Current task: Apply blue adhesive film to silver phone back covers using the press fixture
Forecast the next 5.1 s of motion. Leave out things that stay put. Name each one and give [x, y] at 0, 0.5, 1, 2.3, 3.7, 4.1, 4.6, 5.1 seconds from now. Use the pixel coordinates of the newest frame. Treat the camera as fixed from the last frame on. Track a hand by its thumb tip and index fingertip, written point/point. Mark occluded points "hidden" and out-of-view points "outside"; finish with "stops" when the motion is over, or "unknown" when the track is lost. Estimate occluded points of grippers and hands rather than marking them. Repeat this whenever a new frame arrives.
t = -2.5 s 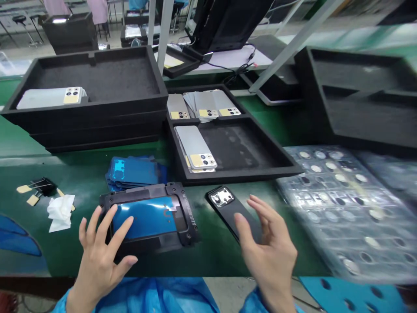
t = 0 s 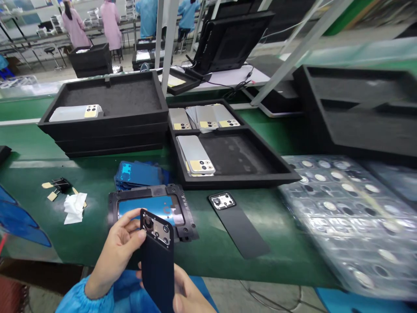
silver phone back cover: [157, 261] [193, 224] [154, 214] [154, 215] [154, 216] [151, 215] [148, 215] [145, 214]
left hand: [146, 229]/[145, 210] [107, 213]/[105, 203] [122, 209]/[117, 194] [125, 212]/[117, 198] [125, 214]/[120, 206] [124, 212]/[117, 208] [121, 211]/[115, 208] [120, 212]/[114, 208]
right hand: outside/[151, 270] [189, 259]/[200, 234] [171, 227]/[167, 209] [172, 228]/[168, 211] [169, 229]/[161, 209] [163, 237]/[152, 207] [172, 214]/[172, 198] [156, 246]/[162, 219]

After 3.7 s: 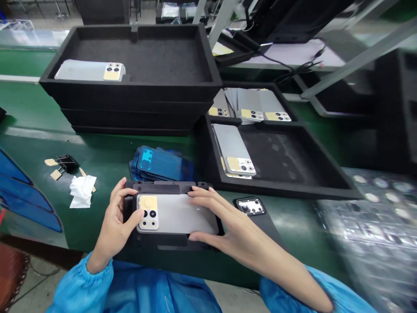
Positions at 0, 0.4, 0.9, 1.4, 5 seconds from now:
silver phone back cover: [177, 214] [173, 212] [170, 211] [168, 211] [311, 162]
left hand: [142, 208]/[135, 196] [141, 206]/[131, 198] [138, 205]/[128, 198] [138, 205]/[127, 198] [248, 178]/[221, 154]
right hand: [191, 229]/[186, 207] [182, 236]/[173, 202] [198, 213]/[197, 194] [177, 248]/[185, 217] unknown

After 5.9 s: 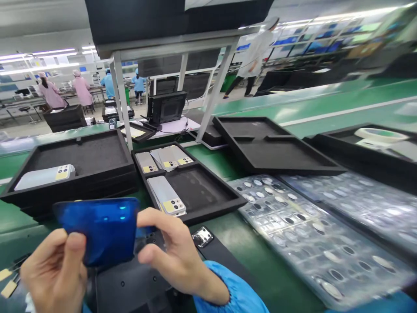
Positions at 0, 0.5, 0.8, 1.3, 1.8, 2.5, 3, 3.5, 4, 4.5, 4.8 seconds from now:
silver phone back cover: [100, 230] [114, 223] [79, 209] [101, 209] [101, 209] [107, 205] [96, 219] [102, 206] [97, 200] [104, 200] [122, 202]
blue adhesive film: [100, 230] [114, 223] [79, 209] [101, 209] [101, 209] [107, 205] [96, 219] [104, 206] [111, 204] [119, 203] [123, 202]
right hand: [137, 239]/[137, 239] [129, 226]/[154, 247] [111, 259]/[118, 266] [120, 238]/[123, 257] [121, 237]/[123, 256] [114, 231]/[114, 227] [106, 239]/[111, 234] [96, 270]/[111, 238] [98, 265]/[100, 238] [100, 266]/[107, 223] [112, 255]/[120, 218]

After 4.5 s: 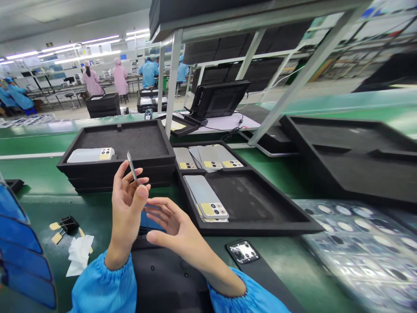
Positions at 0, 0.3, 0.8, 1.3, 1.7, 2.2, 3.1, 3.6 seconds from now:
silver phone back cover: [137, 183] [153, 189] [155, 215] [157, 222] [160, 216] stops
blue adhesive film: [150, 189] [154, 189] [155, 215] [157, 222] [160, 216] stops
blue adhesive film: [29, 287] [29, 287] [29, 287] [51, 284] outside outside [172, 260] [164, 265]
clear strip of blue films: [18, 242] [18, 242] [18, 242] [45, 150] [27, 176] [5, 185] [51, 218] hidden
left hand: [142, 183]/[130, 164] [138, 198]/[107, 160] outside outside/[9, 293] outside outside unknown
right hand: [144, 240]/[147, 204] [154, 234]/[162, 202] [164, 221]/[166, 217] [141, 239]/[140, 231] outside outside [189, 266]/[211, 244] [226, 280]/[231, 260]

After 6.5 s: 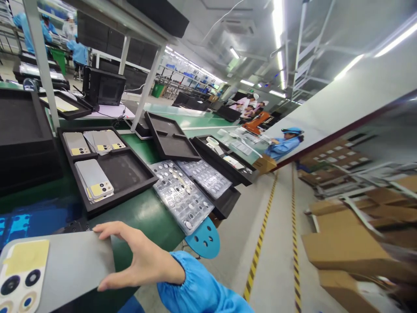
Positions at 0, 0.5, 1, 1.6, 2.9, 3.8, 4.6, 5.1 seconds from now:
silver phone back cover: [55, 274] [57, 271] [56, 296] [52, 299] stops
right hand: [94, 311]/[97, 242] [95, 278]/[84, 239] [96, 280]/[74, 260] [93, 281]/[71, 261] [87, 285]/[72, 262] [90, 283]/[74, 267] [90, 284]/[70, 264] [89, 285]/[64, 261]

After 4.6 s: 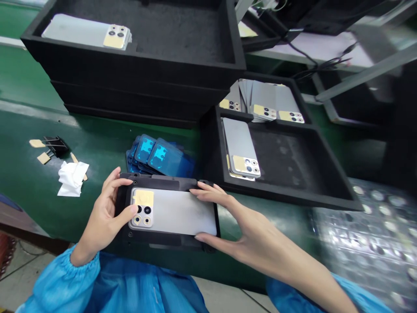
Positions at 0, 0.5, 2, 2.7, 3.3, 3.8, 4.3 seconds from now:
silver phone back cover: [173, 211] [172, 210] [168, 207] [164, 205] [167, 211] outside outside
left hand: [138, 204]/[130, 185] [136, 203]/[127, 187] [139, 199]/[123, 185] [138, 199]/[123, 185] [141, 293]/[134, 287] outside outside
right hand: [201, 227]/[194, 199] [199, 226]/[191, 193] [176, 270]/[194, 220] [188, 210]/[187, 189] [194, 202]/[193, 202] outside outside

